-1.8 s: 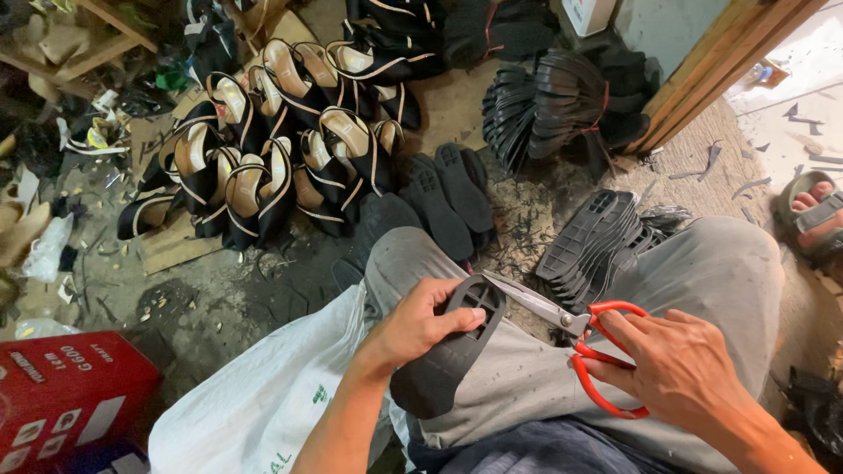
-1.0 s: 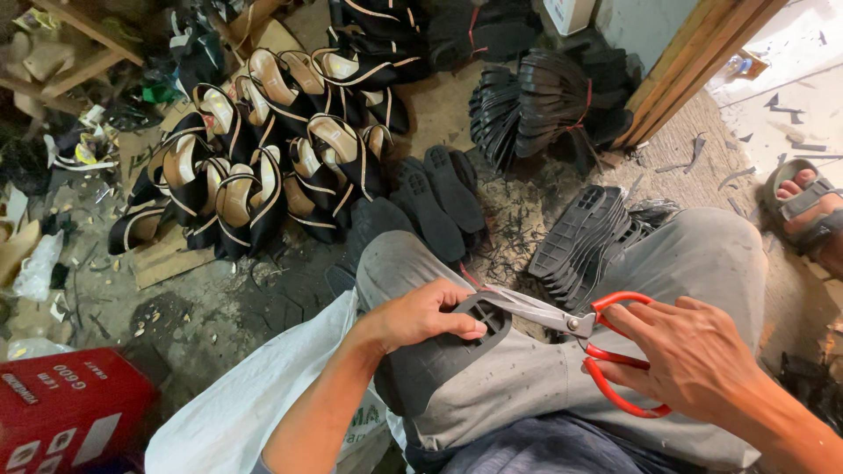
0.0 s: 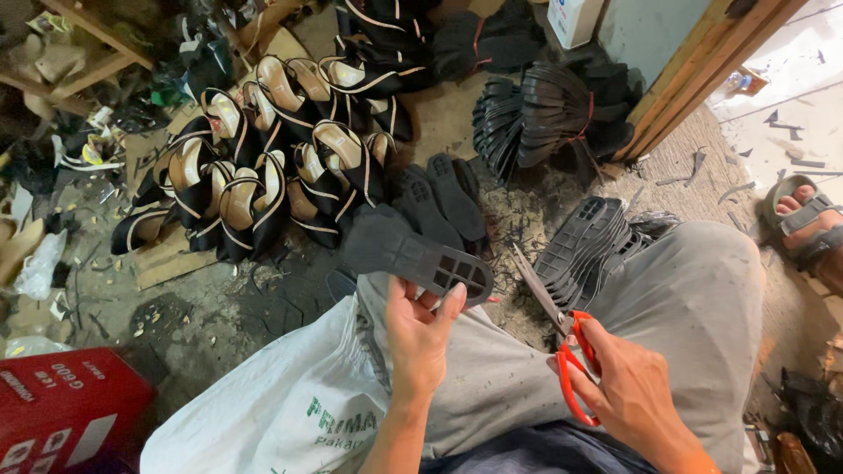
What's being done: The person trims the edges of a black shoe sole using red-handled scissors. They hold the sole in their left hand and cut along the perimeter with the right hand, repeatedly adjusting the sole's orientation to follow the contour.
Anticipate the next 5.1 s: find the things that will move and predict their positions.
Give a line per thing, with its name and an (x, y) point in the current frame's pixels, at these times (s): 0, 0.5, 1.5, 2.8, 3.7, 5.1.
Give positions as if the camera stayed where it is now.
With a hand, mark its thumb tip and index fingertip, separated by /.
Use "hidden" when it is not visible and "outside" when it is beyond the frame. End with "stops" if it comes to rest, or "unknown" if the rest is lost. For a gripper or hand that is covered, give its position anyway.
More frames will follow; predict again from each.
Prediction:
red-handled scissors: (564, 327) (536, 314) (549, 326) (518, 326) (521, 324) (537, 320)
black rubber shoe sole: (415, 258) (406, 270) (415, 288) (433, 309) (448, 328) (461, 341)
left hand: (463, 294)/(431, 255) (470, 305)/(424, 261) (408, 279)/(392, 262) (438, 299)/(422, 288) (458, 315)/(445, 294) (471, 334)/(465, 292)
right hand: (556, 363)/(577, 323) (532, 353)/(561, 313) (537, 367)/(568, 350) (512, 366)/(547, 333) (518, 364)/(545, 326) (531, 357)/(560, 320)

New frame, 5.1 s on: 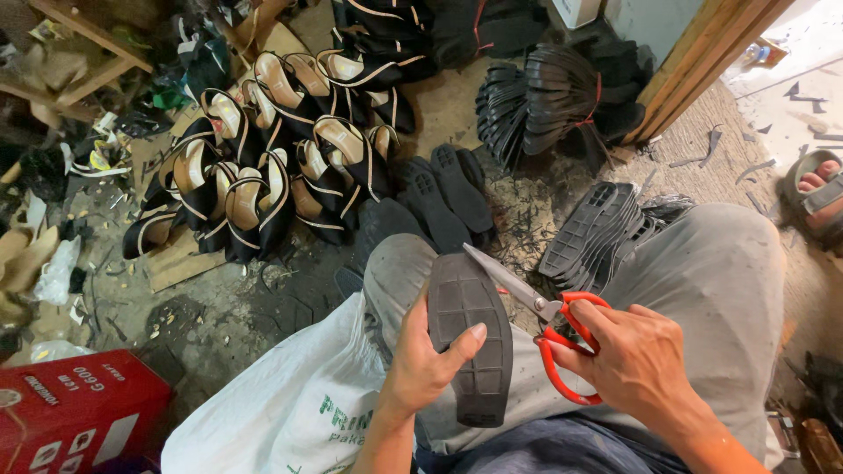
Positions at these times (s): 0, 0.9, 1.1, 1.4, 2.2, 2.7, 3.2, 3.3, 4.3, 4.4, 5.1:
red-handled scissors: (548, 311) (564, 310) (568, 311) (569, 310) (559, 311) (542, 299) (551, 308) (546, 305) (545, 301) (547, 299) (565, 288)
black rubber shoe sole: (470, 336) (449, 359) (447, 361) (445, 362) (411, 269) (415, 278) (424, 271) (420, 270) (432, 275) (430, 274) (428, 265)
left hand: (481, 329)/(474, 286) (462, 361)/(472, 287) (457, 362)/(461, 288) (457, 363)/(468, 296) (438, 282)/(408, 256) (451, 296)/(408, 252) (455, 295)/(411, 235) (455, 297)/(409, 237) (466, 315)/(430, 241) (464, 312)/(426, 241) (440, 280)/(408, 245)
right hand: (543, 349)/(571, 310) (572, 348)/(594, 303) (573, 347)/(594, 302) (579, 343)/(597, 296) (553, 347)/(576, 316) (540, 338)/(567, 297) (555, 349)/(577, 303) (549, 346)/(574, 304) (553, 340)/(578, 302) (552, 337)/(578, 300) (544, 324)/(556, 321)

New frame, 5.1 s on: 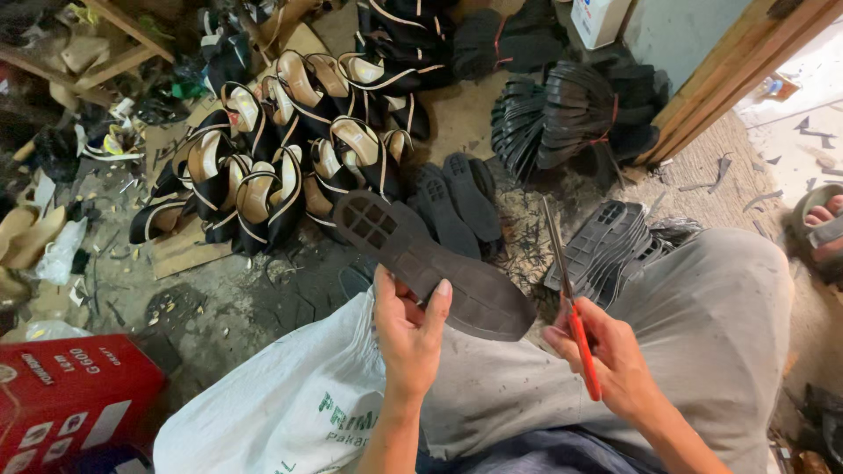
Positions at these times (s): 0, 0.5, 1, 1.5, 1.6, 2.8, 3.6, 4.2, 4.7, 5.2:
red-handled scissors: (569, 303) (539, 311) (561, 307) (541, 314) (539, 308) (686, 312) (728, 330) (586, 308) (547, 313) (553, 319)
black rubber shoe sole: (435, 270) (450, 275) (467, 286) (479, 299) (486, 303) (450, 196) stops
black rubber shoe sole: (589, 244) (589, 244) (589, 244) (589, 244) (589, 244) (589, 244) (609, 238) (449, 272) (438, 269) (441, 272)
left hand: (448, 285)/(419, 248) (469, 305)/(452, 272) (468, 304)/(428, 260) (481, 306)/(449, 270) (489, 314)/(461, 278) (577, 250)/(569, 230) (616, 248)/(608, 240) (469, 278)/(453, 254) (472, 286)/(436, 245) (473, 290)/(438, 248)
right hand: (547, 337)/(558, 335) (540, 349)/(567, 309) (548, 344)/(578, 318) (536, 353)/(567, 312) (538, 343)/(568, 306) (664, 326)/(669, 302) (708, 332)/(715, 314) (582, 344)/(605, 312) (547, 349)/(575, 310) (551, 355)/(579, 319)

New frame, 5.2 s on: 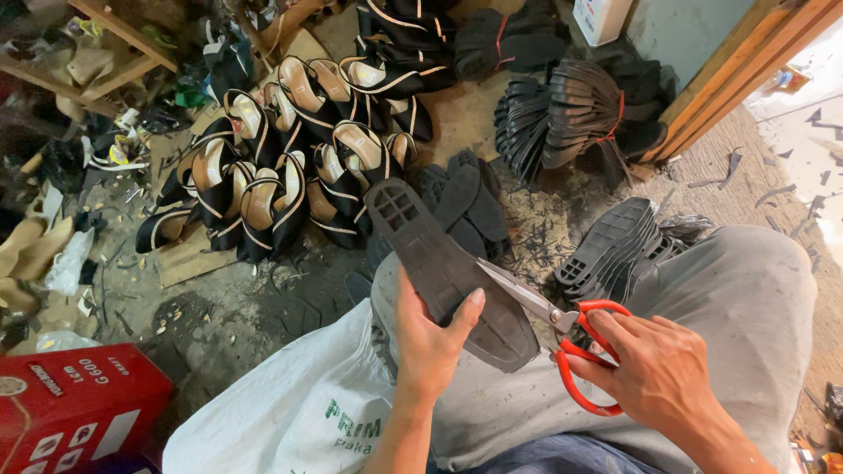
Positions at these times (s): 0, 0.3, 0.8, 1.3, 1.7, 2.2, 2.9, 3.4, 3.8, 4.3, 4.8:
red-handled scissors: (562, 321) (561, 318) (572, 318) (580, 337) (559, 320) (579, 312) (571, 312) (580, 318) (571, 320) (575, 323) (618, 305)
black rubber shoe sole: (449, 278) (451, 276) (460, 277) (467, 271) (483, 289) (487, 294) (469, 330) (456, 339) (449, 348) (440, 360) (436, 351)
left hand: (481, 293)/(444, 252) (485, 299)/(446, 250) (453, 278)/(451, 260) (472, 286)/(421, 239) (473, 291)/(433, 250) (452, 279)/(452, 266) (463, 288)/(470, 277) (466, 306)/(476, 282) (466, 318)/(480, 293) (460, 332)/(479, 306) (463, 312)/(478, 303)
right hand: (561, 358)/(590, 321) (561, 356)/(587, 317) (569, 360)/(596, 319) (587, 379)/(603, 334) (554, 358)/(581, 311) (574, 349)/(602, 312) (568, 349)/(601, 310) (583, 358)/(606, 313) (579, 355)/(605, 313) (592, 364)/(612, 316) (622, 347)/(651, 312)

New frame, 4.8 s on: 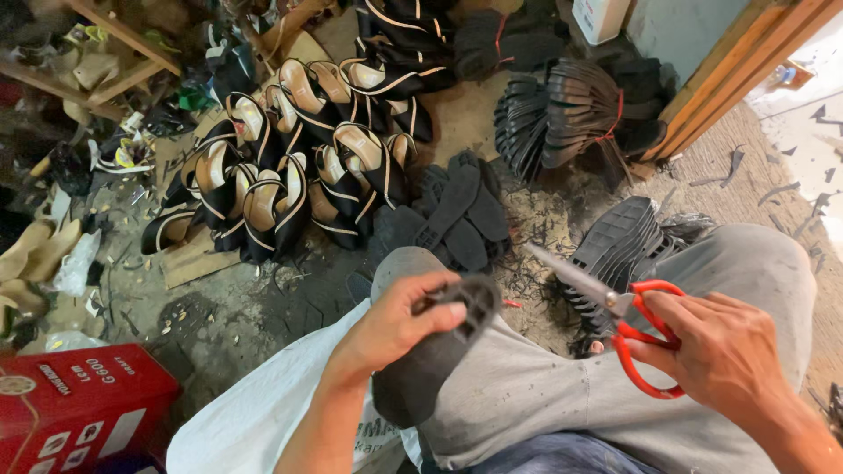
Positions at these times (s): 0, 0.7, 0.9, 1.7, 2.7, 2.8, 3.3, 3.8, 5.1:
red-handled scissors: (618, 304) (573, 323) (557, 323) (552, 325) (546, 315) (549, 318) (543, 326) (538, 322) (529, 313)
black rubber shoe sole: (432, 350) (405, 262) (417, 269) (424, 271) (441, 275) (434, 274) (429, 283) (424, 286) (444, 306)
left hand: (462, 312)/(477, 303) (473, 286)/(422, 238) (479, 292)/(419, 239) (485, 317)/(461, 275) (512, 331)/(480, 278) (483, 311)/(457, 257) (464, 309)/(449, 294) (447, 298)/(438, 302) (455, 314)/(454, 314)
right hand: (623, 346)/(651, 311) (563, 364)/(589, 325) (552, 363)/(579, 317) (555, 364)/(582, 323) (545, 356)/(577, 314) (546, 360)/(579, 322) (544, 368)/(565, 323) (534, 361)/(565, 318) (526, 359)/(561, 319)

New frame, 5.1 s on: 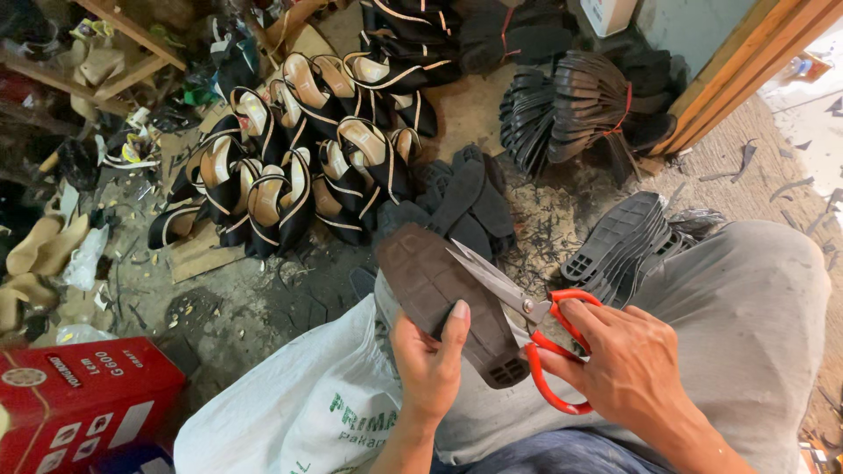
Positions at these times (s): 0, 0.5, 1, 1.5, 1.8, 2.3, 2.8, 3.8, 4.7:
red-handled scissors: (533, 309) (536, 317) (535, 310) (542, 310) (556, 306) (558, 314) (575, 300) (546, 307) (549, 309)
black rubber shoe sole: (448, 303) (457, 312) (463, 321) (462, 328) (451, 348) (440, 360) (437, 358) (416, 275) (428, 272)
left hand: (459, 310)/(457, 310) (453, 303)/(449, 291) (464, 313)/(457, 290) (465, 318)/(460, 287) (455, 339)/(460, 285) (449, 356)/(458, 290) (452, 345)/(461, 295) (466, 300)/(428, 274) (471, 317)/(445, 274)
right hand: (530, 356)/(566, 316) (536, 359)/(567, 318) (535, 357)/(567, 314) (537, 354)/(567, 311) (564, 347)/(585, 297) (568, 357)/(587, 305) (577, 342)/(603, 299) (539, 348)/(571, 305) (547, 350)/(573, 307)

